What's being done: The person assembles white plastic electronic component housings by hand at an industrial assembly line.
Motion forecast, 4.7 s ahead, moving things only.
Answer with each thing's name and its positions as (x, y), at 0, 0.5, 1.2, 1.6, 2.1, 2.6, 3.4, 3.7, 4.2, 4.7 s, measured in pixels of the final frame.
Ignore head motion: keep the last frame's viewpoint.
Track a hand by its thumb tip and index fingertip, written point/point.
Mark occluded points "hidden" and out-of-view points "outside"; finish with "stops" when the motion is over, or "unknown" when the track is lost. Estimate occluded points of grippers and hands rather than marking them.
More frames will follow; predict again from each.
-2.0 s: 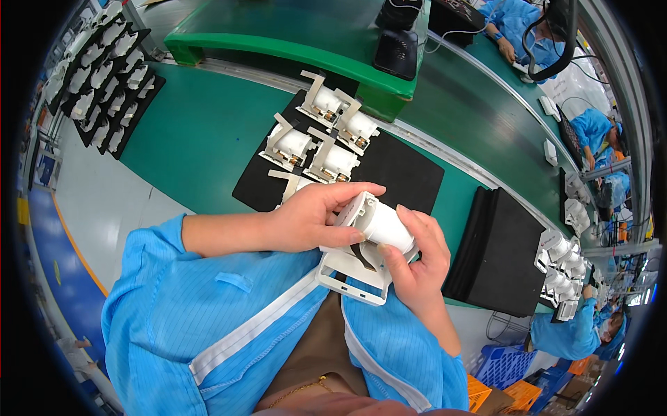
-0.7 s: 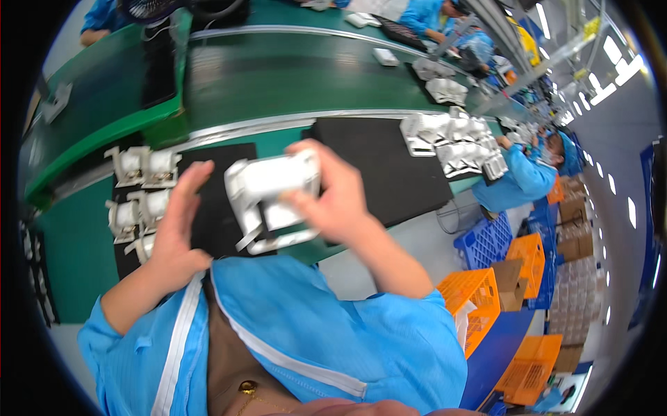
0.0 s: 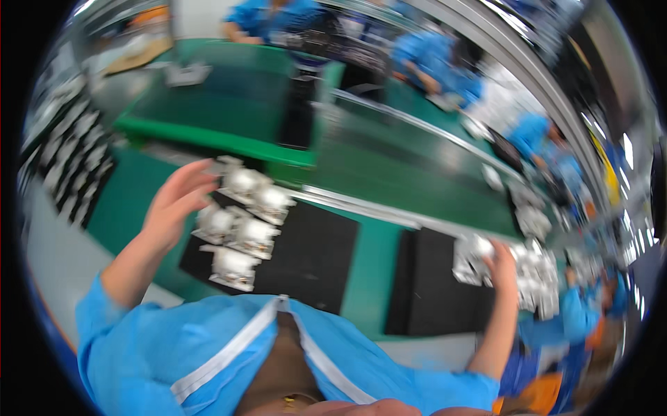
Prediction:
white assembled housing with bracket: (474, 260) (489, 263) stops
white housing shell with bracket: (188, 73) (190, 72) (178, 131) (199, 188) (199, 187) (187, 184) (278, 211) (269, 218) (261, 231) (255, 232)
white cylindrical module with ribbon cable: (253, 236) (253, 236) (253, 236) (259, 227) (258, 223) (323, 250) (339, 231) (317, 243) (294, 239) (292, 239)
left hand: (201, 191)/(207, 161) (196, 77)/(171, 65) (184, 157)/(153, 118) (210, 204)/(184, 180) (207, 206)/(183, 182) (196, 211)/(173, 171) (261, 258)/(274, 183) (260, 261)/(279, 189) (268, 274)/(287, 203) (271, 279)/(288, 204)
right hand: (485, 262)/(492, 242) (441, 268)/(439, 248) (241, 256)/(251, 219) (260, 232)/(272, 215) (260, 236)/(268, 203) (322, 271)/(331, 225) (341, 253)/(363, 206) (313, 273)/(335, 218) (301, 269)/(314, 224) (299, 271)/(316, 221)

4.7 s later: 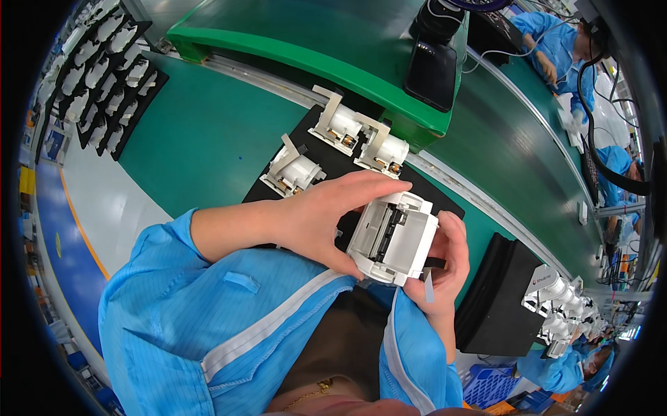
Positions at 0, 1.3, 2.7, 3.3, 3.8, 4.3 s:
white housing shell with bracket: (367, 234) (367, 236) (520, 276) stops
white cylindrical module with ribbon cable: (404, 239) (391, 237) (547, 273) (536, 269) (538, 275) (538, 275)
white cylindrical module with ribbon cable: (387, 152) (387, 152) (387, 152) (387, 152) (387, 152) (388, 167)
left hand: (358, 277)/(408, 185) (355, 275)/(409, 189) (338, 250)/(363, 160) (301, 150)/(315, 100) (304, 124)/(310, 93) (300, 127)/(314, 99)
right hand: (393, 269)/(434, 214) (389, 265)/(417, 216) (543, 282)/(564, 264) (536, 286)/(552, 267) (394, 225)/(425, 186) (385, 182)/(418, 153)

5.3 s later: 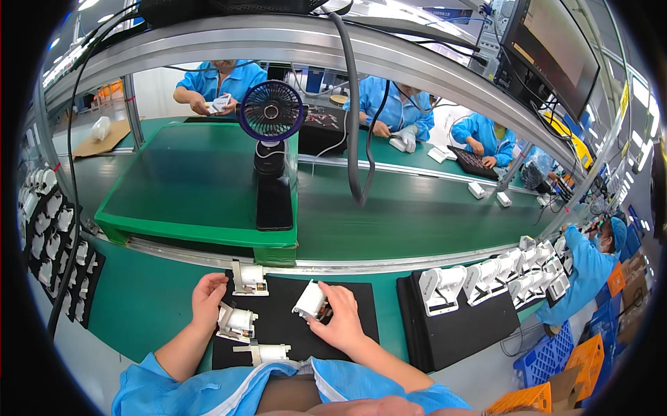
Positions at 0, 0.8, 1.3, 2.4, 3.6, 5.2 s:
white cylindrical module with ribbon cable: (311, 302) (305, 311) (303, 311) (300, 318) (297, 328) (294, 322)
white housing shell with bracket: (220, 104) (220, 104) (220, 104) (175, 163) (266, 323) (272, 328)
left hand: (223, 287)/(223, 276) (217, 284)/(221, 279) (221, 287)/(219, 279) (177, 165)/(157, 158) (278, 354)/(271, 281) (288, 362)/(278, 288)
right hand: (312, 318)/(323, 284) (309, 329)/(308, 290) (309, 328)/(312, 292) (308, 337)/(308, 300) (305, 355)/(311, 303) (307, 346)/(312, 297)

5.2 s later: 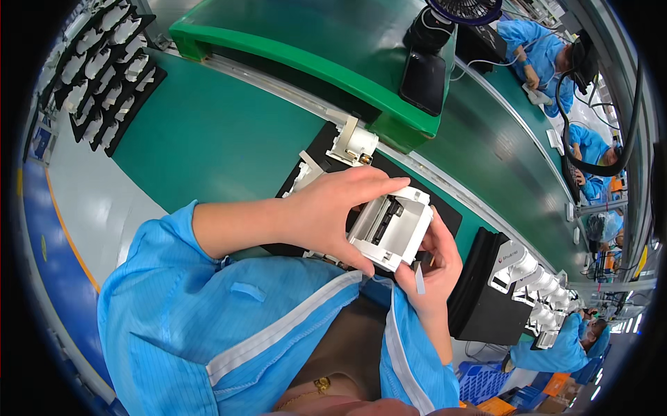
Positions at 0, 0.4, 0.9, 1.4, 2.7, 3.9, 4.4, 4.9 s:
left hand: (363, 271)/(408, 180) (368, 268)/(407, 177) (370, 273)/(403, 180) (370, 278)/(407, 184) (366, 270)/(405, 183) (363, 274)/(406, 188) (359, 277)/(408, 191) (350, 263)/(406, 185)
right hand: (392, 260)/(430, 207) (395, 256)/(427, 206) (405, 260)/(441, 214) (397, 260)/(434, 216) (391, 259)/(431, 215) (387, 264)/(421, 217) (382, 267)/(422, 220) (393, 267)/(411, 236)

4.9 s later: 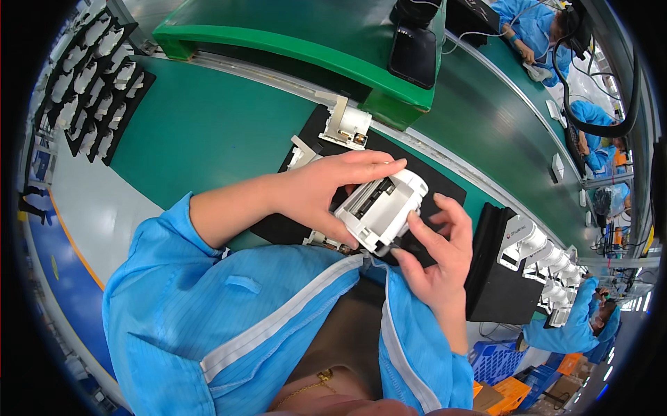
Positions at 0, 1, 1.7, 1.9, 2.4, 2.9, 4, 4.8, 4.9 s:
white cylindrical module with ribbon cable: (390, 208) (414, 241) (411, 222) (412, 223) (411, 218) (410, 223) (406, 221) (408, 228) (408, 229)
white housing shell with bracket: (360, 211) (369, 245) (373, 246) (375, 248) (379, 247) (377, 249) (377, 247) (382, 256) (383, 257)
left hand: (350, 248)/(402, 163) (384, 260)/(400, 208) (390, 239)/(401, 189) (391, 244)/(401, 192) (387, 242)/(402, 190) (388, 246)/(402, 192) (377, 233)/(402, 183) (382, 242)/(407, 191) (382, 244)/(408, 194)
right hand: (395, 250)/(411, 216) (405, 259)/(438, 221) (397, 241)/(425, 217) (400, 241)/(427, 216) (403, 238)/(429, 212) (401, 243)/(427, 214) (396, 240)/(422, 213) (399, 243)/(420, 215) (398, 245)/(420, 216)

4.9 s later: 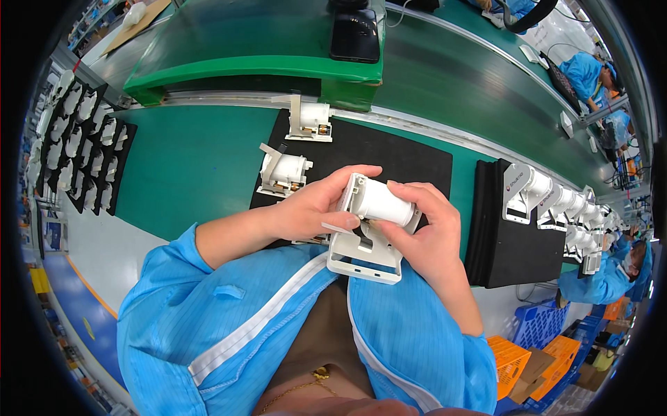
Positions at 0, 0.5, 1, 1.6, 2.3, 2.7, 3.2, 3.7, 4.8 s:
white cylindrical module with ribbon cable: (385, 203) (384, 203) (381, 207) (380, 213) (383, 214) (379, 211) (378, 204) (359, 188) (362, 192)
white housing shell with bracket: (366, 237) (362, 235) (359, 237) (357, 241) (360, 245) (355, 238) (359, 235) (349, 218) (346, 216)
left hand: (360, 224)/(379, 169) (355, 224)/(378, 168) (353, 226)/(372, 166) (348, 231)/(375, 173) (351, 230)/(376, 170) (354, 223)/(377, 165) (355, 215)/(363, 173) (335, 209)/(336, 158) (342, 218)/(344, 166)
right hand: (380, 222)/(391, 187) (379, 223)/(396, 188) (377, 228)/(390, 194) (376, 233)/(391, 198) (381, 234)/(395, 200) (376, 227)/(393, 201) (376, 222)/(393, 186) (360, 206)/(371, 167) (358, 213)/(377, 172)

